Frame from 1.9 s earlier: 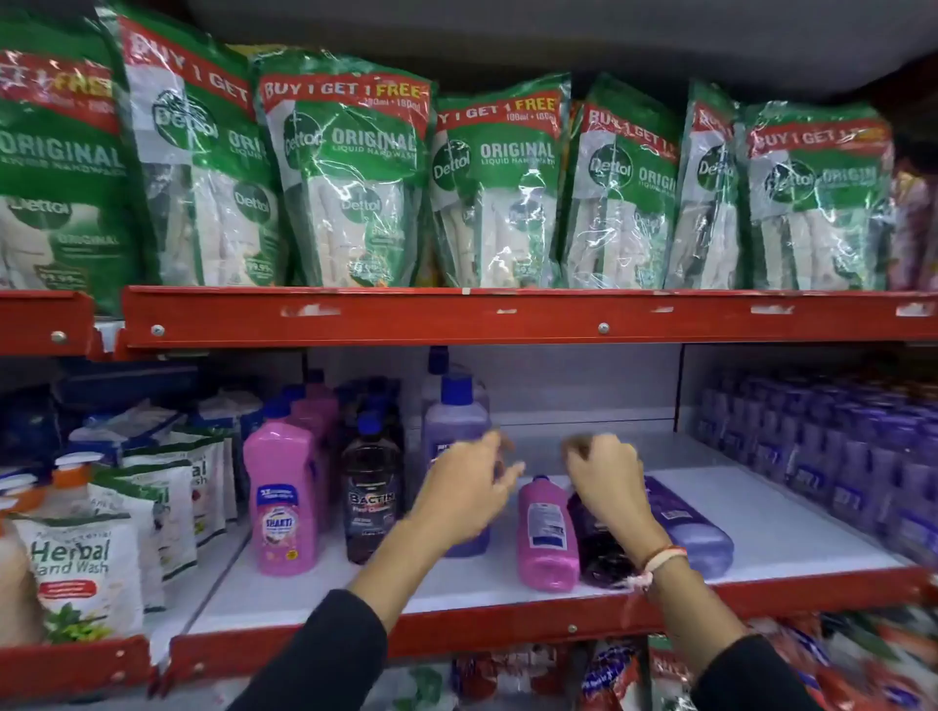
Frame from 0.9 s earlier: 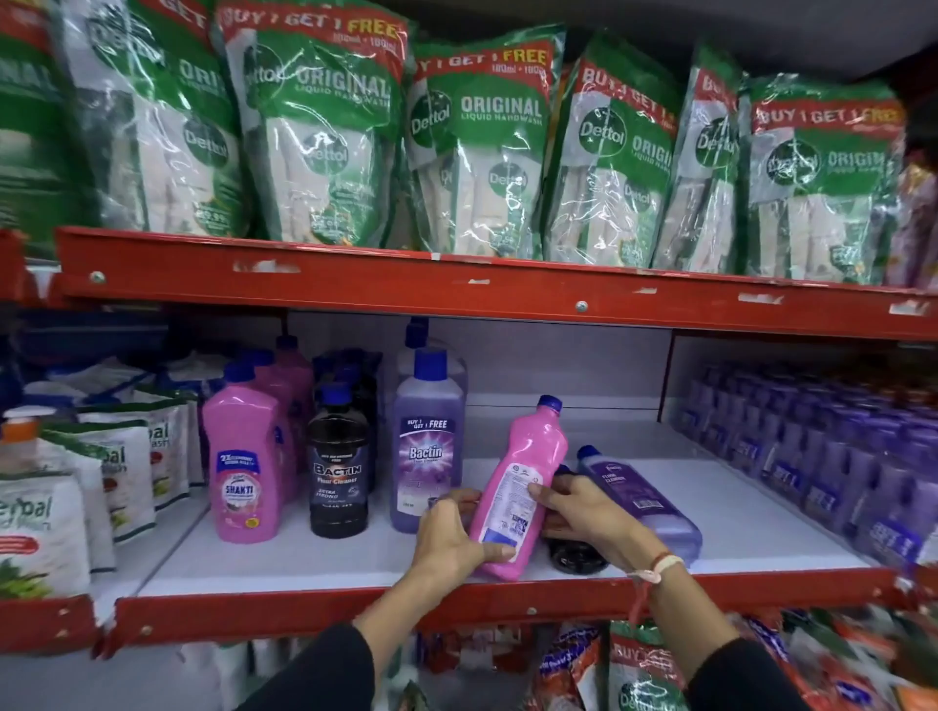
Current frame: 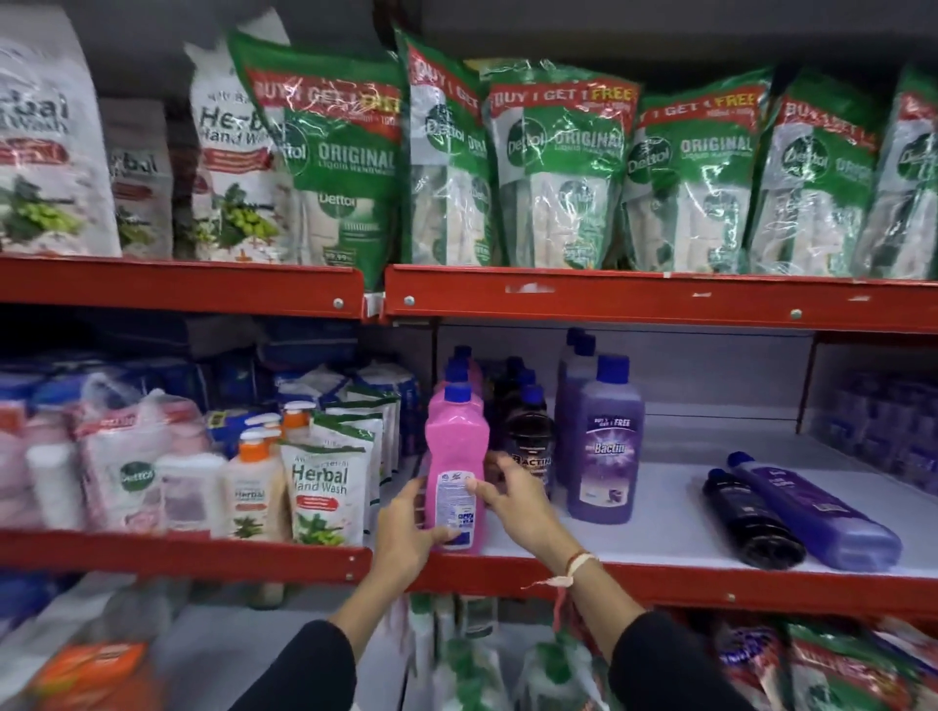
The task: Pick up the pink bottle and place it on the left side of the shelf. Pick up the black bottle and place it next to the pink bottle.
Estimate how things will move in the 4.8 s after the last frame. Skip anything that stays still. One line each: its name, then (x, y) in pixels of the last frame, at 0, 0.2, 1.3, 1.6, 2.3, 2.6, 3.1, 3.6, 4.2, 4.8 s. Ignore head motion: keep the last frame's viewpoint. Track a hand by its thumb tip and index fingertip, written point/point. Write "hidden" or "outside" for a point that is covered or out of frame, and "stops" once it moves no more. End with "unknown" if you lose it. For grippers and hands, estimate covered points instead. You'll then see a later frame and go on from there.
black bottle with blue cap: (753, 520) (753, 520) (753, 520) (753, 520) (751, 512) (720, 471) (541, 476) (538, 476) (530, 475) (527, 478)
left hand: (464, 534)/(435, 481) (463, 532)/(433, 487) (455, 510)/(401, 469) (573, 476)/(563, 466) (764, 527)/(725, 527) (717, 523)/(689, 486) (542, 539)/(519, 494) (540, 513)/(517, 499) (534, 521)/(500, 474) (621, 499)/(617, 472)
right hand: (466, 481)/(474, 462) (477, 497)/(493, 477) (464, 521)/(469, 485) (599, 489)/(590, 482) (765, 530)/(767, 527) (726, 522)/(733, 486) (559, 528)/(567, 485) (551, 525)/(562, 496) (551, 527)/(543, 487) (642, 501)/(634, 488)

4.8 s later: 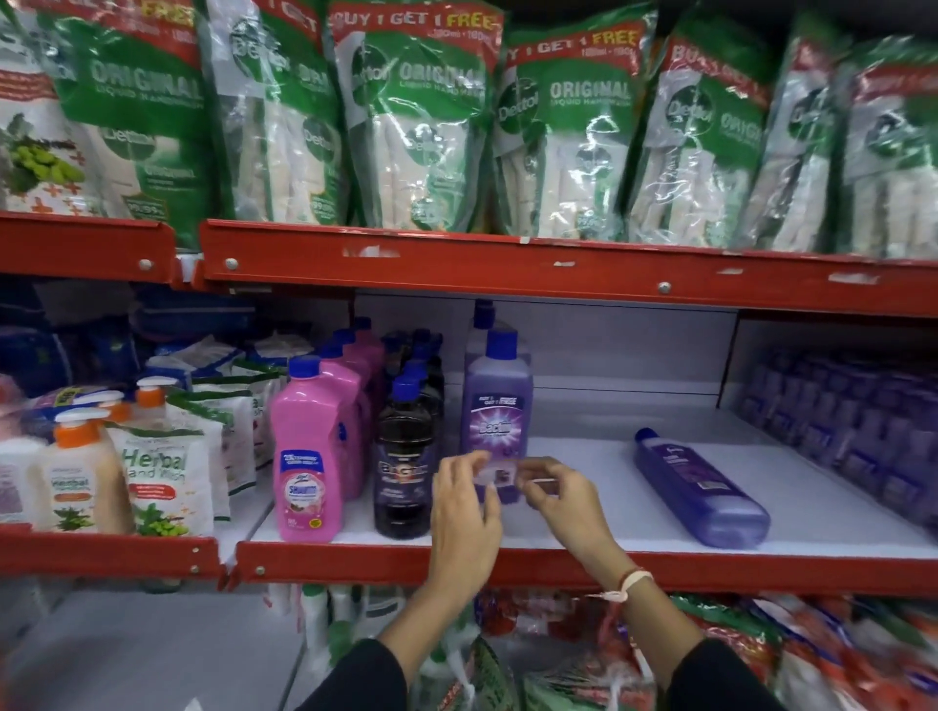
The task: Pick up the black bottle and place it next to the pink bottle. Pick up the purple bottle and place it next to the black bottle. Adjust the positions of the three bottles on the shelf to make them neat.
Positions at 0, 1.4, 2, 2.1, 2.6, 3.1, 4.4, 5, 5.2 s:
purple bottle with blue cap: (701, 490) (648, 445) (503, 449) (504, 449) (507, 447) (501, 447) (490, 446) stops
left hand: (490, 483)/(490, 454) (651, 506)/(621, 442) (485, 518)/(459, 432) (485, 517)/(461, 431) (480, 472)/(479, 461) (497, 519)/(471, 480) (276, 482)/(280, 449) (337, 497)/(331, 453) (403, 482)/(370, 441)
right hand: (521, 483)/(517, 469) (673, 501)/(678, 468) (511, 515)/(533, 474) (515, 515)/(533, 472) (483, 525)/(517, 468) (498, 519)/(513, 471) (282, 525)/(334, 435) (389, 514)/(405, 471) (412, 535)/(440, 452)

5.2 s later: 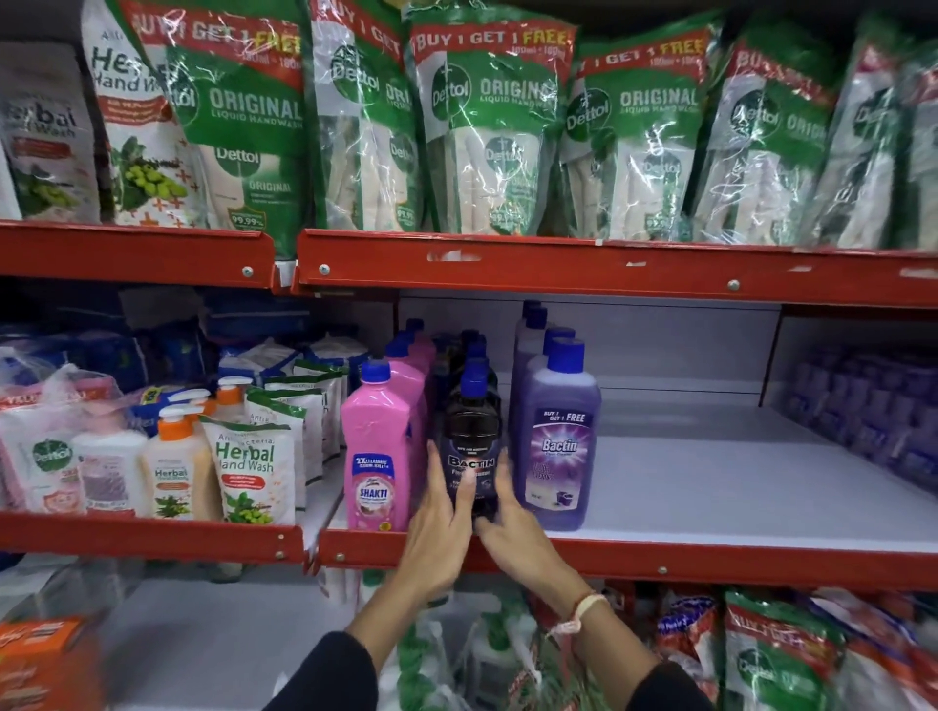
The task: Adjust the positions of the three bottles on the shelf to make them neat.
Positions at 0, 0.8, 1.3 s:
left hand: (473, 472)/(434, 435) (508, 497)/(504, 469) (563, 452)/(521, 432)
right hand: (478, 524)/(499, 446) (555, 495)/(567, 460) (570, 494)/(590, 438)

